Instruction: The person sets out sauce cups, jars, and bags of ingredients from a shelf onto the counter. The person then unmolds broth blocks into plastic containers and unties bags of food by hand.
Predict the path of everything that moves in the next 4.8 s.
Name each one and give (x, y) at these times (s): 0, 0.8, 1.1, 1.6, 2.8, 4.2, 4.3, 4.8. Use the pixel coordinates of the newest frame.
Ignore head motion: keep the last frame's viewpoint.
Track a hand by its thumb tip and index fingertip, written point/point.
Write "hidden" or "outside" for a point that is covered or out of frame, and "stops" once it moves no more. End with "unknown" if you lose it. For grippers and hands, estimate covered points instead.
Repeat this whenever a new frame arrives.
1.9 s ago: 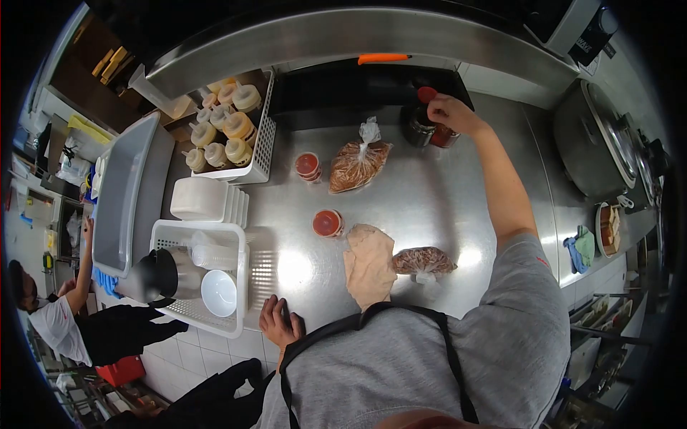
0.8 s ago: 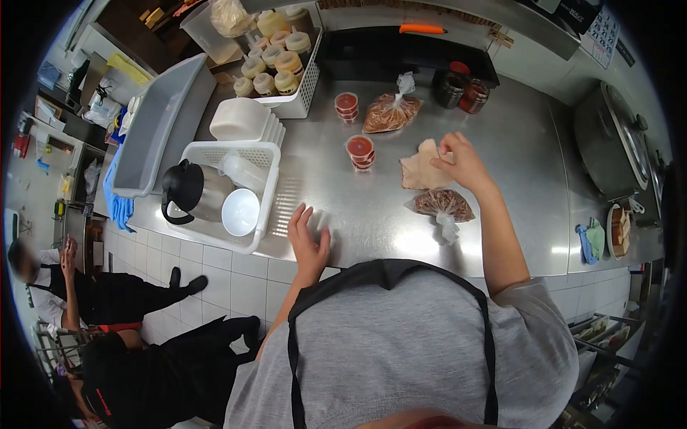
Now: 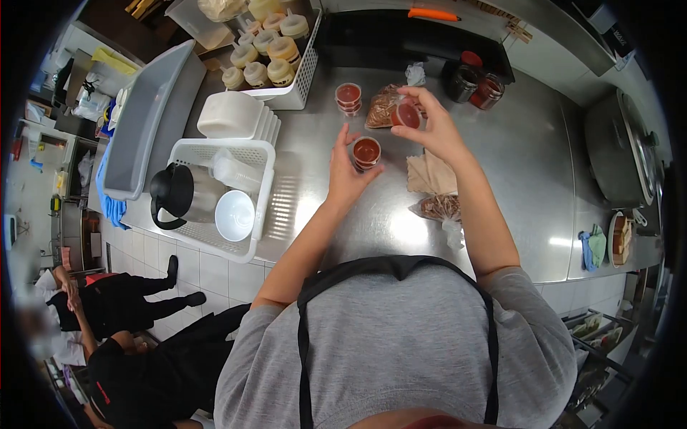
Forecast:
stack of lidded red sauce cups: (348, 99) (348, 99) (345, 98) (368, 117) (402, 148) (363, 138) stops
short stack of red sauce cups: (366, 153) (364, 153) (348, 150) (346, 143) (372, 153) (316, 196) (321, 196) (354, 197)
left hand: (382, 170)/(343, 124) (378, 165)/(347, 130) (364, 162)/(328, 131) (363, 155)/(324, 126) (379, 167)/(368, 142) (338, 207)/(302, 184) (344, 208)/(307, 184) (376, 217)/(341, 181)
right hand: (395, 128)/(401, 92) (358, 79)/(360, 45) (348, 109)/(338, 84) (372, 130)/(364, 109) (407, 163)/(397, 136) (372, 223)/(381, 205) (368, 220)/(375, 202) (372, 156)/(373, 115)

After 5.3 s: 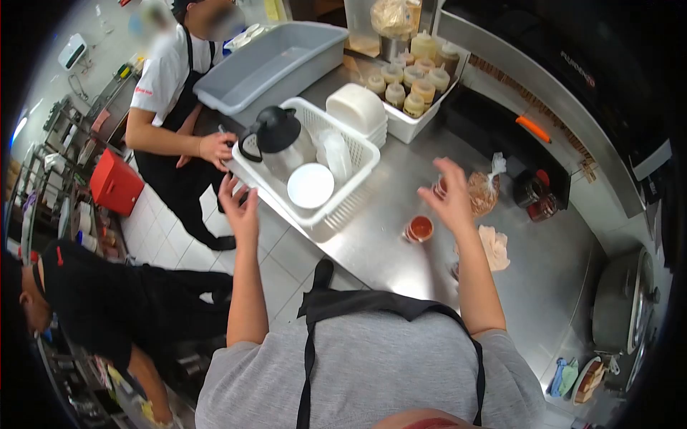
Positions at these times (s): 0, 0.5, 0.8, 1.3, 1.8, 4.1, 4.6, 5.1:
stack of lidded red sauce cups: (440, 189) (440, 189) (440, 189) (440, 189) (440, 189) (440, 189) (355, 134) (313, 85)
white basket with kettle and bowl: (303, 161) (303, 161) (303, 159) (315, 164) (495, 297) (550, 316) stops
white tub with yellow interior: (355, 109) (355, 109) (355, 109) (355, 109) (355, 109) (355, 109) (279, 114) (267, 110)
left hand: (256, 190)/(229, 177) (237, 131)/(236, 122) (253, 128)/(267, 134) (233, 140)/(254, 132) (448, 248)/(466, 242) (141, 91)/(131, 87) (291, 125)/(296, 111) (286, 118)/(295, 97)
right hand: (423, 191)/(441, 159) (350, 176)/(381, 159) (350, 186)/(357, 191) (405, 196)/(409, 199) (535, 366)/(539, 364) (401, 141)/(423, 121) (351, 145)/(358, 125) (389, 203)/(413, 180)

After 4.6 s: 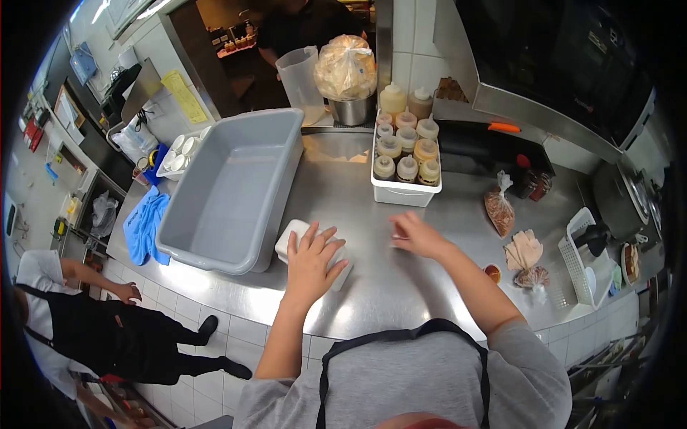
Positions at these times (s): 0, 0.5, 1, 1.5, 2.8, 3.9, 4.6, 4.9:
stack of lidded red sauce cups: (399, 232) (349, 206) (355, 209) (359, 172) (366, 153) stops
short stack of red sauce cups: (492, 275) (481, 276) (399, 255) (356, 211) (366, 175) stops
white tub with yellow interior: hidden hidden hidden hidden hidden (493, 286) (491, 263) (487, 267)
white tub with yellow interior: (306, 249) (293, 253) (318, 257) (318, 257) (404, 260) hidden hidden hidden
left hand: (346, 262)/(342, 243) (341, 259)/(335, 230) (353, 217)/(362, 193) (363, 172)/(358, 155) (404, 284)/(398, 234) (467, 316)/(467, 255) (468, 298)/(456, 246) (463, 302)/(455, 249)
right hand: (398, 243)/(393, 219) (467, 276)/(472, 246) (399, 267)/(397, 245) (367, 236)/(364, 213) (421, 289)/(443, 248) (498, 310)/(485, 258) (504, 284)/(481, 244) (489, 293)/(471, 248)

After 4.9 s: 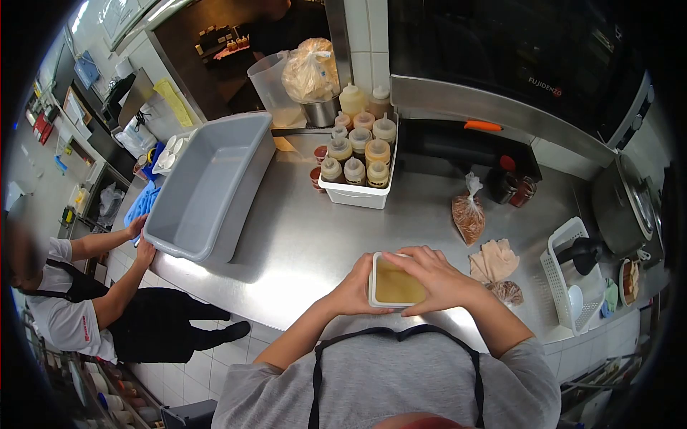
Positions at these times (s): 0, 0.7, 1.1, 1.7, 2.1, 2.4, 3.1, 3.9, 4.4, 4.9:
white tub with yellow interior: (403, 280) (408, 273) (441, 155) (429, 139) stops
white tub with yellow interior: hidden (372, 288) (372, 288) (400, 282) (405, 267) (470, 152) (454, 143) stops
white tub with yellow interior: hidden hidden hidden hidden (373, 294) (383, 273) (388, 276) (487, 157) (487, 146) (487, 146)
white tub with yellow interior: hidden hidden hidden hidden hidden hidden hidden (381, 269) (386, 267) (419, 242)
left hand: (389, 312)/(385, 256) (383, 327)/(352, 238) (377, 320)/(349, 242) (378, 324)/(361, 254) (376, 317)/(362, 266) (373, 306)/(353, 258) (381, 307)/(355, 255) (377, 299)/(347, 254) (382, 299)/(340, 249) (380, 305)/(348, 253)
right hand: (413, 308)/(388, 257) (420, 302)/(401, 239) (430, 157)/(447, 132) (406, 270)/(396, 250) (416, 243)/(418, 236) (483, 155)/(488, 154) (389, 261)/(384, 249) (500, 160)/(503, 161) (418, 219)/(414, 198) (430, 223)/(432, 220)

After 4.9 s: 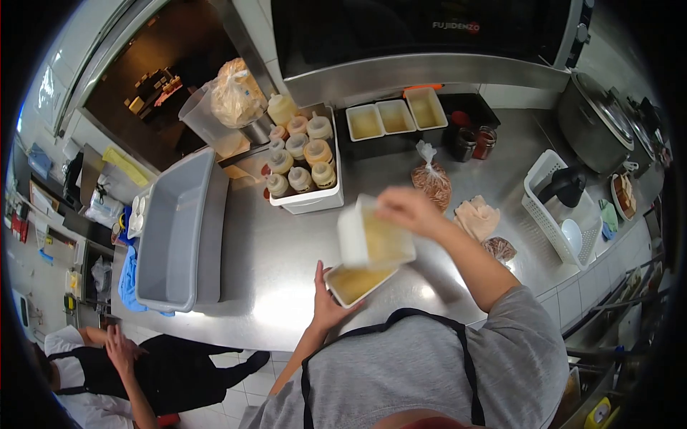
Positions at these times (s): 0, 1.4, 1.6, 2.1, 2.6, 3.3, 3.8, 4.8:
white tub with yellow interior: (378, 233) (458, 106) (458, 106) (458, 106) (458, 106) (454, 107) (450, 107) (449, 111)
white tub with yellow interior: (359, 282) (405, 185) (498, 107) (486, 104) (476, 108) stops
left hand: (364, 303)/(317, 262) (364, 288)/(320, 249) (356, 299)/(329, 273) (356, 297)/(332, 273) unknown
right hand: (381, 212)/(383, 207) (431, 201)/(431, 194) (489, 116)/(490, 106) (468, 103)/(470, 95) (430, 123)/(429, 117) (447, 120)/(449, 106) (448, 112)/(447, 102) (463, 143)/(465, 133)

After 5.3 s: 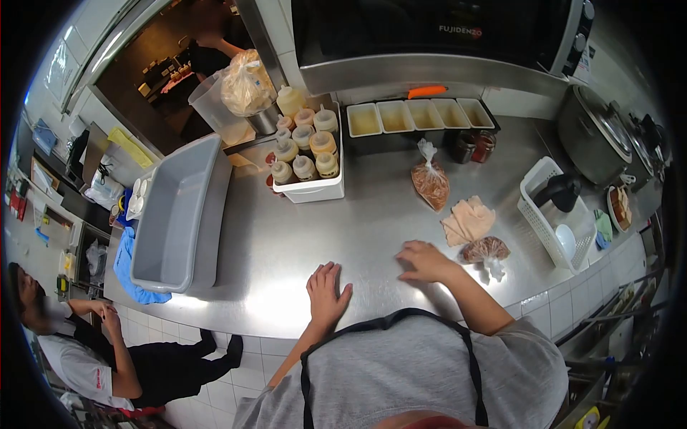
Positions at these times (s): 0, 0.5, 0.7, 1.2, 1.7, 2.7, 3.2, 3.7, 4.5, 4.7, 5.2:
white basket with kettle and bowl: (557, 212) (557, 212) (557, 212) (557, 212) (557, 212) (557, 212) (557, 213) (553, 197) (531, 134) (526, 125) (531, 125)
beige cloth: (468, 220) (468, 220) (468, 220) (467, 223) (366, 306) (293, 245) (296, 245) stops
small tied bag of dark brown food: (484, 251) (484, 251) (484, 251) (484, 251) (484, 251) (418, 246) (378, 264) stops
right hand: (404, 278)/(402, 257) (386, 297)/(380, 283) (387, 292)/(382, 281) (465, 232)/(474, 214) (372, 310)/(363, 294) (437, 255)/(434, 231) (527, 226)/(541, 216) (528, 208)/(538, 213) (533, 147)/(540, 150) (526, 138)/(532, 141) (445, 163)/(448, 158)

